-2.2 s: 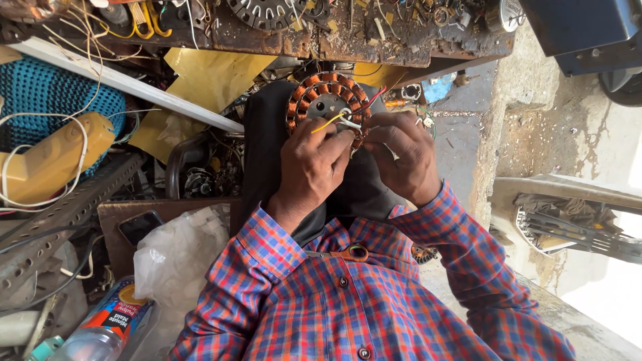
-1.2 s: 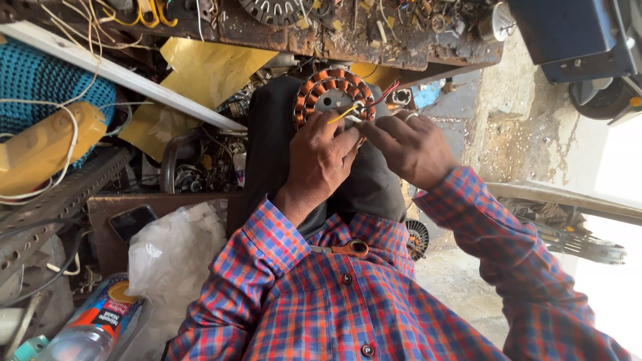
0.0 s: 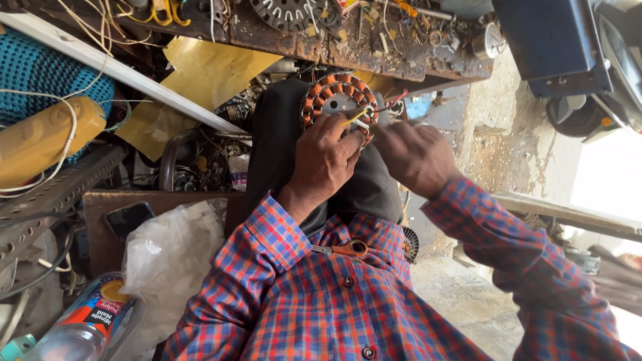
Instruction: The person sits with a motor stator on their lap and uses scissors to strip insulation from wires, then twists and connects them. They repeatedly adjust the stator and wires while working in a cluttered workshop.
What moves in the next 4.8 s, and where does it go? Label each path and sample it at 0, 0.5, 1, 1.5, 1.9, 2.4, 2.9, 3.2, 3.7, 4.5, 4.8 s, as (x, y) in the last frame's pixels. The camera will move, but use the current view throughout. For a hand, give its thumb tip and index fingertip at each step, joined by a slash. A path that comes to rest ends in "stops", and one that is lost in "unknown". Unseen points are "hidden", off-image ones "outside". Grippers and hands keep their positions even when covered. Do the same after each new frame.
copper-wound motor stator with coloured lead wires: (339, 111) (340, 115) (336, 114) (344, 116) (345, 121) (341, 121) (347, 118) stops
left hand: (363, 144)/(364, 134) (363, 144)/(364, 134) (355, 145)/(359, 140) (368, 146)/(370, 139) (367, 151)/(368, 142) (363, 148)/(365, 139) (366, 148)/(367, 138) (366, 148)/(367, 141) (363, 150)/(364, 140) (379, 148)/(380, 140) (378, 153)/(382, 138)
right hand: (385, 144)/(381, 132) (384, 131)/(384, 135) (371, 149)/(374, 149) (366, 148)/(363, 142) (371, 159)/(369, 147) (373, 158)/(371, 146) (375, 155)/(377, 139) (397, 139)/(392, 139) (374, 155)/(375, 143) (384, 149)/(395, 152) (399, 167)/(397, 164)

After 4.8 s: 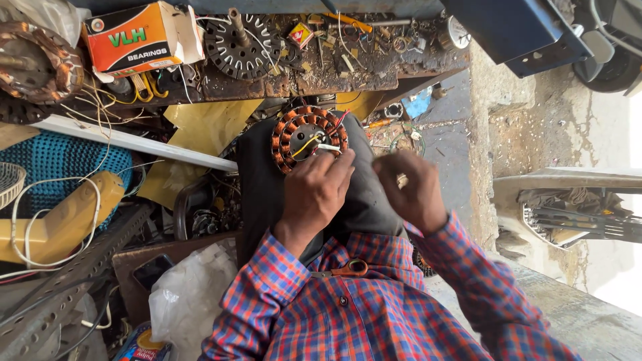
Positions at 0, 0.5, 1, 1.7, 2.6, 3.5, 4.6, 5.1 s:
copper-wound motor stator with coloured lead wires: (310, 141) (323, 137) (328, 138) (323, 136) (325, 135) (325, 139) (319, 149) (319, 149)
orange-handled scissors: (342, 272) (336, 272) (353, 267) (353, 267) (346, 264) (369, 195) (378, 202) (331, 270)
left hand: (348, 168)/(348, 153) (340, 158)/(338, 154) (342, 157)/(341, 151) (342, 159)/(340, 154) (339, 159)/(338, 155) (340, 161)/(339, 159) (336, 195)/(332, 198) unknown
right hand: (375, 175)/(372, 173) (355, 284)/(337, 267) (367, 264)/(363, 251) (350, 165)/(349, 155) (358, 282)/(346, 266) (391, 208)/(358, 193) (381, 219)/(366, 199) (352, 280)/(346, 274)

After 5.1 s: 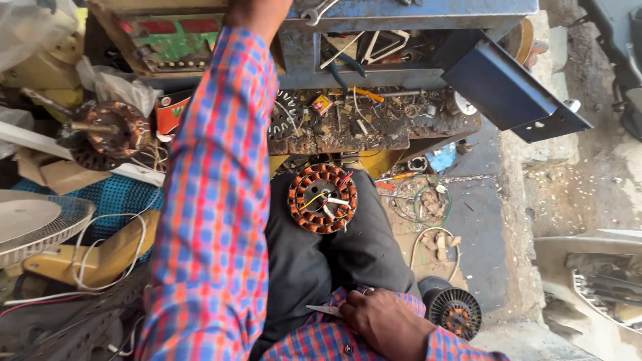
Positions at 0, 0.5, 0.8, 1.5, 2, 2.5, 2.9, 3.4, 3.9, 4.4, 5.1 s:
right hand: (354, 324)/(350, 317) (375, 250)/(371, 238) (361, 220)/(351, 206) (358, 216)/(348, 206) (342, 204)/(350, 205) (346, 209)/(345, 201) (346, 217)/(347, 207) (344, 216)/(343, 205) (343, 220)/(338, 207) (336, 219)/(339, 208) (341, 214)/(344, 208)

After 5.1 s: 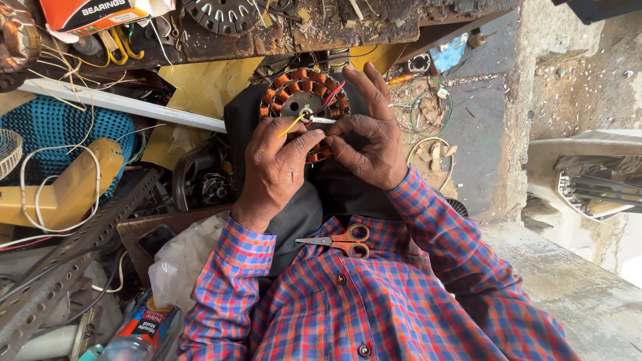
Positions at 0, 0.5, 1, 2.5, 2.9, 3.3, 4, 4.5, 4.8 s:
copper-wound motor stator with coloured lead wires: (305, 113) (303, 109) (306, 114) (302, 119) (302, 116) (303, 113) (299, 112) (301, 126) (301, 126)
left hand: (310, 139)/(319, 129) (317, 143)/(325, 128) (300, 132)/(294, 119) (269, 128)/(264, 107) (288, 135)/(278, 124) (329, 157)/(328, 145) (314, 141)/(325, 128) (288, 162)/(283, 146) (240, 165)/(235, 156)
right hand: (329, 144)/(332, 136) (332, 141)/(334, 131) (311, 149)/(310, 135) (316, 150)/(320, 122) (320, 139)/(317, 123) (327, 118)/(332, 99) (346, 125)/(351, 121) (394, 73)/(406, 50) (373, 65)/(377, 55)

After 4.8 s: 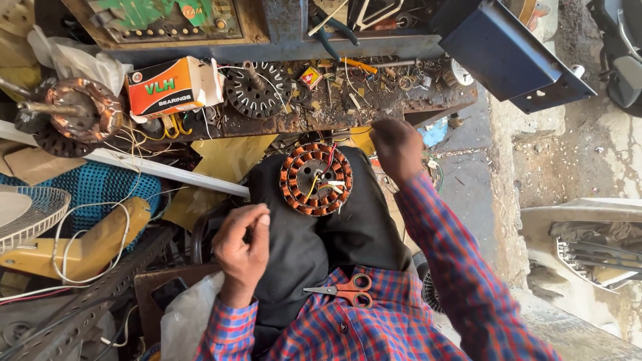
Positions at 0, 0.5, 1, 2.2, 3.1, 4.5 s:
left hand: (264, 214)/(261, 205) (291, 220)/(291, 211) (329, 247)/(331, 239) (321, 212)/(319, 200) (327, 205)/(331, 194) (329, 208)/(328, 197)
right hand: (373, 132)/(376, 125) (363, 98)/(368, 99) (362, 262)/(357, 256) (379, 217)/(375, 206) (335, 215)/(337, 207) (337, 208)/(338, 202)

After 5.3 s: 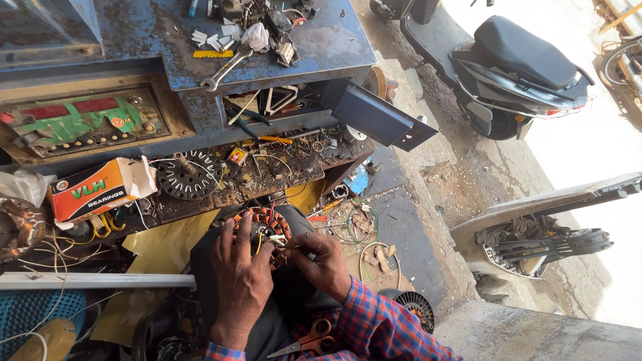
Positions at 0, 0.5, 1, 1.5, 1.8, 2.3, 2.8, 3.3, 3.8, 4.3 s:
left hand: (269, 254)/(270, 241) (268, 254)/(271, 241) (264, 249)/(270, 238) (266, 248)/(270, 236) (264, 248)/(268, 240) (277, 250)/(278, 239) (276, 252)/(276, 241) (279, 249)/(278, 240) (275, 247)/(277, 238) (284, 245)/(281, 243)

